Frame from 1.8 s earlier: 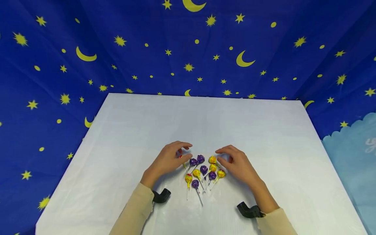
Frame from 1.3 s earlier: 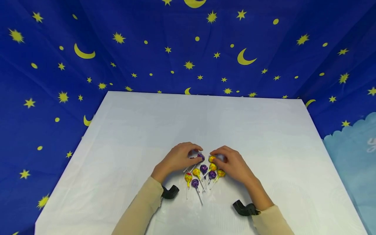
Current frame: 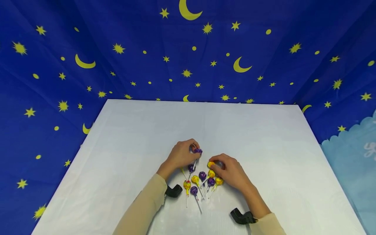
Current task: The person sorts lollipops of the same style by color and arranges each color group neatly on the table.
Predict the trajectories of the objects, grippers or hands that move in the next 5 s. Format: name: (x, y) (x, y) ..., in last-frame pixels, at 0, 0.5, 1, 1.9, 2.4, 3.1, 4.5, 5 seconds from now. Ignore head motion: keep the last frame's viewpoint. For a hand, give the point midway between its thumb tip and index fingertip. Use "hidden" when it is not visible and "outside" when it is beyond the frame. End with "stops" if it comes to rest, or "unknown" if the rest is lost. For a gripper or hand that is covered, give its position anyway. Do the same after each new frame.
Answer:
purple lollipop: (198, 152) (198, 142) (200, 134) (204, 125) stops
left hand: (198, 152) (197, 143) (199, 134) (203, 125) (205, 122) (204, 122) (194, 123) (192, 134)

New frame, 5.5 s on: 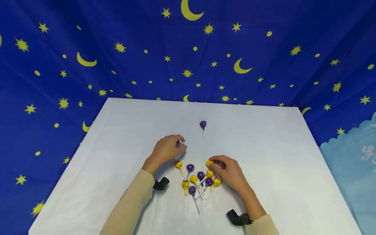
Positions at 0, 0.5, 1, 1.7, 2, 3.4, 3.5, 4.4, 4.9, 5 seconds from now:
yellow lollipop: (210, 164) (210, 163) (210, 163) (209, 162) (209, 158) (204, 140) stops
left hand: (184, 145) (181, 156) (179, 165) stops
right hand: (208, 164) (208, 164) (208, 164) (208, 163) (207, 158) (202, 139) (203, 140) (203, 144) (200, 157) (200, 162)

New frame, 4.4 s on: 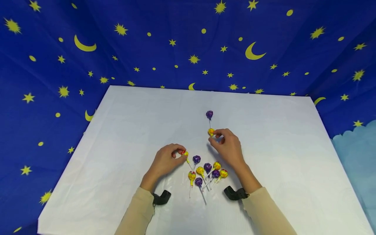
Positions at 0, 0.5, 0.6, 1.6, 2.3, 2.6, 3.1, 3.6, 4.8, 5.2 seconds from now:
yellow and red lollipop: (185, 153) (185, 155) (185, 155) (185, 155) (189, 150) (193, 144) (195, 138) (199, 132) (206, 132) (205, 132)
left hand: (185, 155) (184, 155) (185, 156) (185, 156) (190, 150) (193, 145) (195, 140) (200, 134) (206, 131) (205, 128)
right hand: (210, 137) (207, 150) (207, 155) (204, 169) stops

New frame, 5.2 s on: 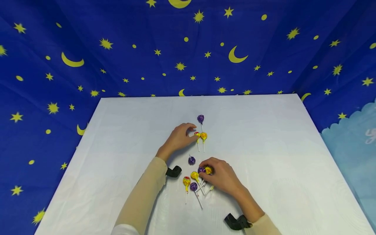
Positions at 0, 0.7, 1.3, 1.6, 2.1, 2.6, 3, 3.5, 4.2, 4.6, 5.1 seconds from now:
purple lollipop: (201, 170) (201, 171) (201, 171) (201, 170) (201, 170) (201, 169) (199, 169) (201, 156) (206, 140) (207, 132) (207, 124)
left hand: (196, 132) (193, 142) (193, 154) (191, 161) (191, 168) stops

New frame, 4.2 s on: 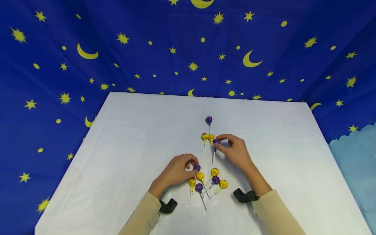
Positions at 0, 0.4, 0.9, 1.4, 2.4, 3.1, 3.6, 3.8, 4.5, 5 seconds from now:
purple lollipop: (216, 142) (217, 134) (217, 126) (216, 121) stops
right hand: (214, 142) (216, 134) (216, 126) (215, 120) (214, 119) (215, 118) (217, 118) (216, 121) (219, 135) (216, 152)

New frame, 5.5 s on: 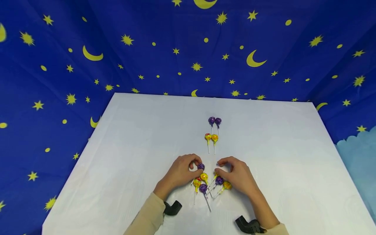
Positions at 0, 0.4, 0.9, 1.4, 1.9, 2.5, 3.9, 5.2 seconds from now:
purple lollipop: (201, 167) (201, 167) (201, 166) (201, 166) (201, 158) (201, 140) (203, 120) (206, 120)
left hand: (201, 168) (201, 167) (201, 167) (201, 167) (200, 159) (200, 140) (202, 121) (205, 120)

